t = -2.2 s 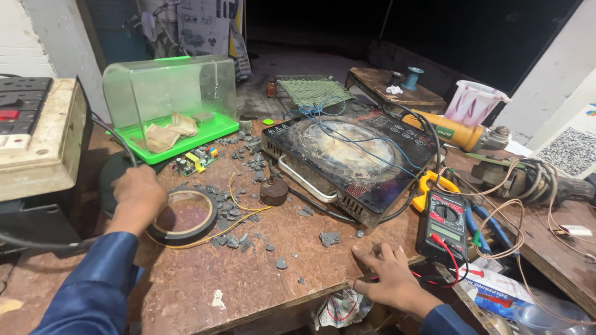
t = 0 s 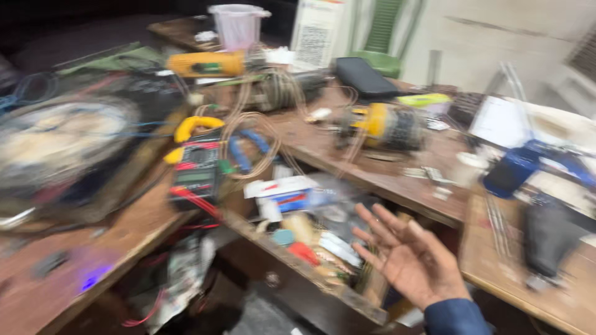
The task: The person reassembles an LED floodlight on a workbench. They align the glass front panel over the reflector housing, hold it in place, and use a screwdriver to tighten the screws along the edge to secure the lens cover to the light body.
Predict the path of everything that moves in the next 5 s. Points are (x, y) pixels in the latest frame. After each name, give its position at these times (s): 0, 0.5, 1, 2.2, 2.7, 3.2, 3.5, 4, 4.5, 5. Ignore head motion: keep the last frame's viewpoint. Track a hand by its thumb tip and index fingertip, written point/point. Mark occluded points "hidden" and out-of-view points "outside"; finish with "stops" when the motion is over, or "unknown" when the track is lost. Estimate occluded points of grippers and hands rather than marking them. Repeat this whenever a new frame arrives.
right hand: (413, 221)/(371, 208) outside outside outside outside outside outside outside outside outside

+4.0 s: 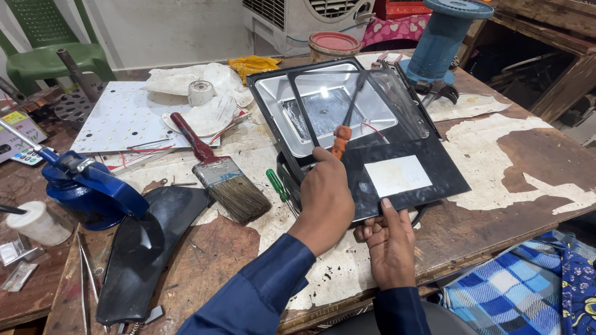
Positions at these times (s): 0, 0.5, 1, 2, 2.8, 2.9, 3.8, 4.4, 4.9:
orange-handled tool with black tip: (346, 128) (366, 155) (364, 165) (300, 192) (308, 176) (308, 178) (303, 194) (315, 201) (317, 212)
black-bordered glass front panel with white label: (374, 138) (372, 149) (371, 151) (365, 152) (366, 148) (367, 149) (366, 154) (367, 159) (362, 163)
left hand: (340, 182)/(320, 158) (340, 199)/(333, 185) (353, 204)/(341, 191) (263, 235)/(288, 191) (278, 194)/(306, 167) (274, 192)/(309, 164) (251, 217)/(301, 177) (268, 216)/(311, 183) (269, 225)/(315, 186)
right hand: (388, 202)/(385, 206) (386, 211)/(394, 197) (383, 215)/(406, 192) (382, 212)/(403, 191) (378, 190)/(403, 185) (378, 187)/(402, 183) (379, 194)/(399, 194) (377, 199)/(396, 198) (377, 203)/(400, 199)

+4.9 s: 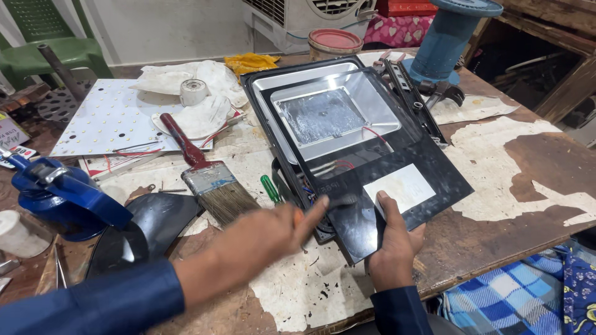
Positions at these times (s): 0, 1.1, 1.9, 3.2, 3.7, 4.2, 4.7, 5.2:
orange-handled tool with black tip: (320, 207) (303, 199) (292, 199) (316, 194) (348, 192) (367, 201) (365, 217) (376, 204)
left hand: (270, 220)/(318, 179) (264, 230)/(304, 188) (251, 232)/(302, 187) (287, 227)/(327, 191) (314, 225)/(350, 189) (338, 209)/(374, 179) (340, 206)/(381, 173) (358, 219)/(375, 185)
right hand: (382, 197)/(405, 192) (384, 197)/(394, 195) (383, 199)/(403, 200) (382, 201)/(403, 195) (415, 213)/(410, 199) (413, 215)/(406, 203) (428, 223)/(404, 208) (432, 213)/(408, 200)

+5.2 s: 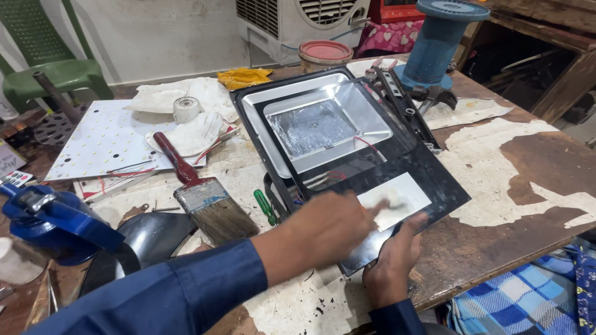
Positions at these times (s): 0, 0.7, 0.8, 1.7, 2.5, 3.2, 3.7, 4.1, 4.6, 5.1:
orange-handled tool with black tip: (372, 210) (322, 183) (303, 190) (295, 219) (301, 202) (310, 220) (309, 214) (301, 210) (294, 198) (284, 196)
left hand: (356, 225)/(371, 191) (311, 212)/(335, 179) (290, 204)/(303, 183) (295, 215)/(277, 229) (302, 213)/(280, 220) (292, 220)/(273, 226) (303, 211)/(283, 221) (301, 227)/(281, 235) (299, 223)/(282, 228) (294, 216)/(274, 230)
right hand: (429, 216)/(406, 204) (420, 213)/(403, 205) (414, 208)/(403, 200) (386, 208)/(391, 196) (381, 211)/(391, 202) (382, 212)/(391, 208) stops

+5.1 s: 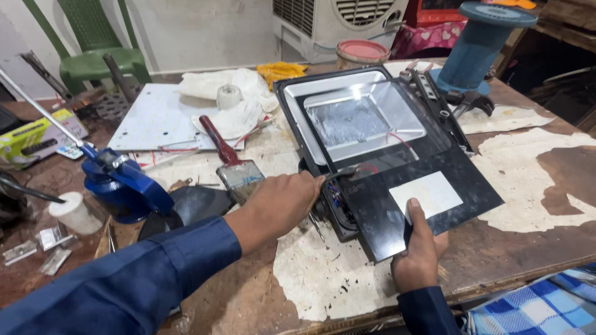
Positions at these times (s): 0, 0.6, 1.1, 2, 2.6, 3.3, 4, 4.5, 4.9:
orange-handled tool with black tip: (325, 178) (342, 202) (343, 212) (330, 177) (343, 201) (332, 216) (336, 192) (342, 187) (347, 215)
left hand: (333, 196)/(313, 209) (330, 197)/(314, 199) (331, 203)/(311, 216) (335, 198)/(316, 204) (326, 194)/(322, 193) (321, 207)/(301, 223) (339, 204)/(321, 215) (342, 199)/(324, 208) (332, 227)/(347, 198)
right hand: (412, 204)/(419, 201) (410, 203)/(416, 201) (412, 204)/(418, 201) (403, 208)/(409, 199) (406, 195)/(407, 205) stops

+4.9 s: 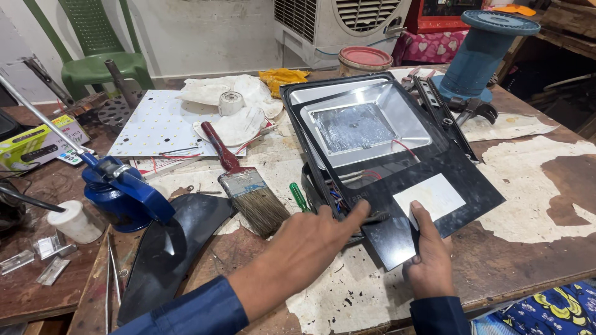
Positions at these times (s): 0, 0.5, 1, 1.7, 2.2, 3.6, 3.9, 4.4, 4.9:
orange-handled tool with black tip: (356, 222) (354, 226) (351, 208) (352, 193) (352, 191) hidden hidden hidden (265, 208)
left hand: (341, 236)/(356, 205) (339, 243)/(339, 227) (339, 233)/(344, 198) (346, 223)/(368, 185) (341, 209)/(369, 180) (342, 215)/(375, 190) (339, 203)/(372, 182) (342, 198)/(364, 177) (351, 203)/(365, 190)

